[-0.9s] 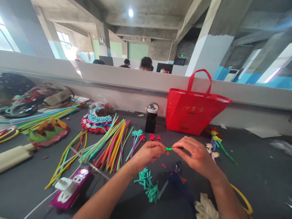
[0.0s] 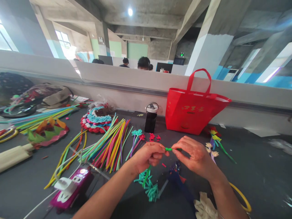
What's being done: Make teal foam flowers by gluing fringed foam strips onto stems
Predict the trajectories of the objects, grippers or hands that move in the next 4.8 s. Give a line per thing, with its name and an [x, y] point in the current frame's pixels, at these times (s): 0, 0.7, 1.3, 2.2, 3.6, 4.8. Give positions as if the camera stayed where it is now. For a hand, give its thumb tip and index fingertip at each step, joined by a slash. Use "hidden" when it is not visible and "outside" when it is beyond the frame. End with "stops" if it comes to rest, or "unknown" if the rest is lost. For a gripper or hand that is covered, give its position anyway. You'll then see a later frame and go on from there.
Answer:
green pipe-cleaner stem: [168, 149] [169, 152] [165, 146] [168, 146] [166, 149] [166, 143]
left hand: [165, 150]/[166, 155] [167, 156]/[167, 161] [165, 147]/[165, 152] [168, 149]/[167, 153] [163, 152]/[167, 156] [167, 145]/[164, 150]
right hand: [175, 149]/[173, 152] [174, 151]/[172, 154] [169, 151]/[168, 156] [169, 145]/[169, 150] [169, 147]/[168, 151] [169, 145]/[169, 149]

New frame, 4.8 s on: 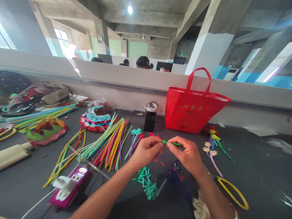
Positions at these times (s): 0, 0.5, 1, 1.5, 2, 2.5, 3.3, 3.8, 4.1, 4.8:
green pipe-cleaner stem: [164, 142] [162, 142] [162, 140] [175, 146] [160, 139] [168, 152] [166, 147] [161, 142] [164, 151] [161, 141]
left hand: [166, 144]/[163, 149] [163, 142]/[161, 147] [163, 142]/[160, 145] [161, 155]/[162, 160] [159, 142]/[159, 146] [163, 155]/[163, 159] [164, 152]/[164, 155] [158, 145]/[159, 148] [160, 155]/[162, 160] [160, 143]/[159, 146]
right hand: [168, 144]/[168, 148] [167, 145]/[165, 148] [166, 145]/[165, 148] [169, 147]/[169, 150] [161, 145]/[160, 150] [167, 147]/[167, 149] [166, 144]/[168, 148] [162, 147]/[162, 152] [167, 149]/[167, 153] [162, 145]/[162, 151]

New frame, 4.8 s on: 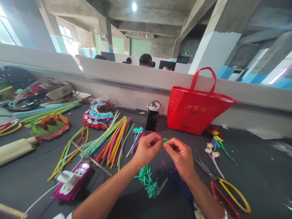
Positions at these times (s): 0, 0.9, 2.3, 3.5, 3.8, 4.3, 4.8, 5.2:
green pipe-cleaner stem: [164, 140] [161, 143] [163, 138] [143, 164] [145, 157] [162, 145] [142, 160] [138, 162]
left hand: [163, 142]/[161, 144] [158, 147]/[160, 150] [164, 140]/[161, 142] [164, 151]/[162, 149] [164, 148]/[163, 149] [161, 149]/[163, 150] [164, 152]/[162, 150] [163, 148]/[161, 150]
right hand: [164, 144]/[165, 151] [165, 146]/[161, 146] [163, 145]/[161, 149] [167, 146]/[168, 152] [168, 147]/[167, 151] [166, 142]/[168, 151] [166, 147]/[167, 152] [164, 145]/[165, 150]

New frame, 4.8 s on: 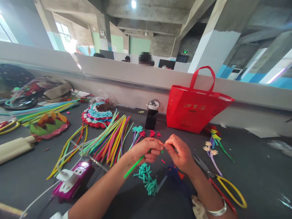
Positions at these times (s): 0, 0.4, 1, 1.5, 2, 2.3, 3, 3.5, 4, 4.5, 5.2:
green pipe-cleaner stem: [141, 159] [138, 161] [164, 141] [163, 144] [162, 145] [164, 143] [146, 163] [162, 142] [163, 144] [162, 145] [164, 142]
left hand: [163, 150]/[161, 148] [162, 147]/[160, 148] [160, 143]/[164, 144] [164, 147]/[161, 147] [163, 145]/[160, 147] [162, 144]/[163, 147] [163, 148]/[159, 150] [162, 144]/[162, 146] [163, 144]/[160, 148] [160, 148]/[157, 146] [162, 143]/[163, 145]
right hand: [165, 145]/[166, 150] [163, 143]/[164, 148] [166, 139]/[167, 147] [165, 144]/[166, 149] [166, 145]/[164, 147] [166, 139]/[167, 148] [165, 146]/[165, 150] [164, 140]/[166, 148] [165, 141]/[167, 148] [165, 146]/[164, 150] [166, 140]/[166, 148]

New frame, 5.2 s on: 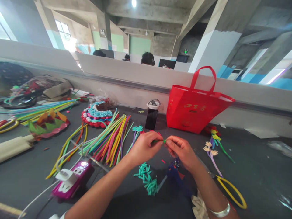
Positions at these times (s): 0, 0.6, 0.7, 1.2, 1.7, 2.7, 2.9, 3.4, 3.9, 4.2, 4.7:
green pipe-cleaner stem: [164, 142] [164, 141] [164, 142] [146, 162] [151, 182] [152, 157] [167, 141] [168, 142] [166, 142] [167, 142] [163, 143]
left hand: [162, 143]/[164, 145] [164, 142]/[162, 145] [164, 145]/[162, 148] [162, 155]/[164, 160] [164, 157]/[162, 161] [169, 148]/[168, 150] [169, 146]/[167, 149] [169, 145]/[167, 149] [167, 144]/[167, 148] [168, 144]/[168, 148] [163, 144]/[164, 149]
right hand: [167, 140]/[167, 148] [167, 142]/[165, 146] [167, 142]/[166, 147] [169, 149]/[171, 155] [167, 150]/[170, 157] [172, 143]/[169, 143] [172, 143]/[169, 139] [172, 140]/[169, 141] [170, 142]/[169, 142] [170, 142]/[169, 142] [168, 147]/[166, 147]

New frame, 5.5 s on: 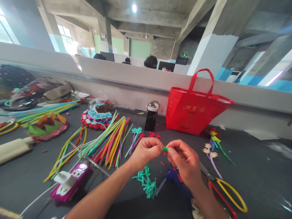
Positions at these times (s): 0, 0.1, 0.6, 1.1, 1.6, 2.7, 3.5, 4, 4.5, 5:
green pipe-cleaner stem: [165, 148] [164, 148] [164, 145] [163, 145] [165, 145] [163, 147] [163, 144] [168, 145] [166, 149] [173, 142]
left hand: [164, 149]/[163, 155] [162, 148]/[162, 154] [164, 145]/[161, 151] [162, 147]/[161, 150] [165, 146]/[162, 150] [161, 150]/[160, 151] [166, 147]/[162, 151] [173, 149]/[168, 154] [171, 140]/[168, 143] [173, 143]/[172, 146]
right hand: [169, 148]/[168, 151] [168, 147]/[167, 150] [167, 146]/[167, 148] [167, 146]/[166, 148] [169, 147]/[168, 148] [169, 150]/[166, 150] [167, 145]/[165, 145] [172, 147]/[169, 147] [197, 141]/[192, 150] [177, 143]/[175, 140]

